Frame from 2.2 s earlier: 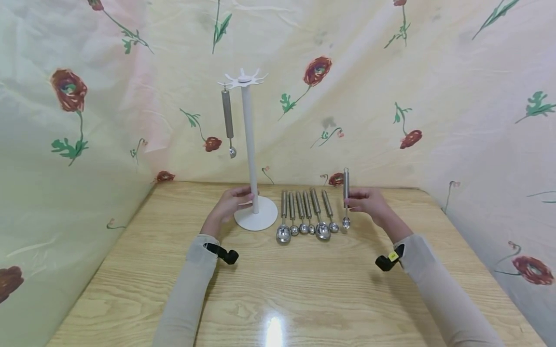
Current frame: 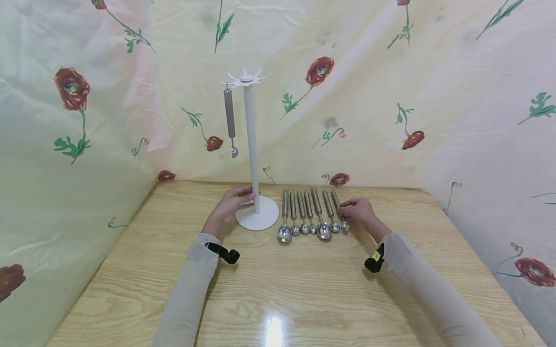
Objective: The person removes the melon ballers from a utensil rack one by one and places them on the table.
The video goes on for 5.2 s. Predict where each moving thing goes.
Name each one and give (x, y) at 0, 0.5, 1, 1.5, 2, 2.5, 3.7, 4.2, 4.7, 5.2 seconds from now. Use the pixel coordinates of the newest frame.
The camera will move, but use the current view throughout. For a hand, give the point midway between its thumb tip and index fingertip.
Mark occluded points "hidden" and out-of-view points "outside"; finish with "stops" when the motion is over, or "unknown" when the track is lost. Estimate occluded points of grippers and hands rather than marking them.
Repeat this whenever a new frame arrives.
right hand: (348, 209) (349, 208) (349, 208) (349, 209) (348, 208) (349, 209) (317, 168) (279, 142) (254, 130) (245, 133)

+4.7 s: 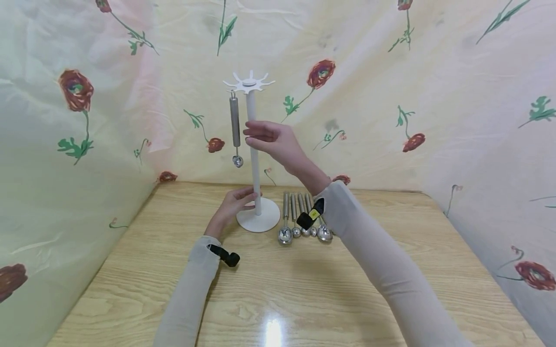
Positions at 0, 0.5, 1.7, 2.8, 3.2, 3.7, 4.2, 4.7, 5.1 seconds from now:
steel melon baller with round scoop: (235, 130) (235, 131) (236, 133) (233, 133) (249, 145) (289, 164) (326, 181) (351, 192) (357, 198)
right hand: (256, 132) (246, 134) (243, 142) (241, 141) (258, 153) (295, 169) (334, 182) (358, 193) (365, 199)

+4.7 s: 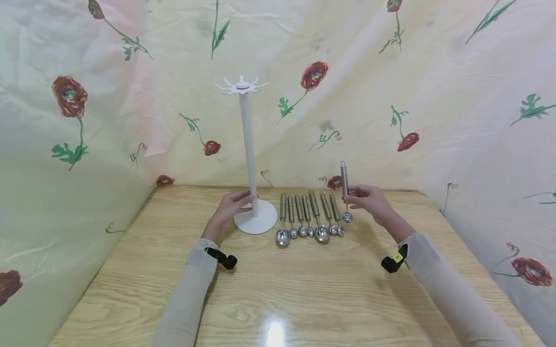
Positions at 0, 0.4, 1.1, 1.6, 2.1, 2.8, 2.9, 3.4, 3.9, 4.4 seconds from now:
steel melon baller with round scoop: (346, 192) (352, 198) (349, 205) (347, 208) (347, 211) stops
right hand: (354, 193) (361, 199) (357, 205) (357, 208) stops

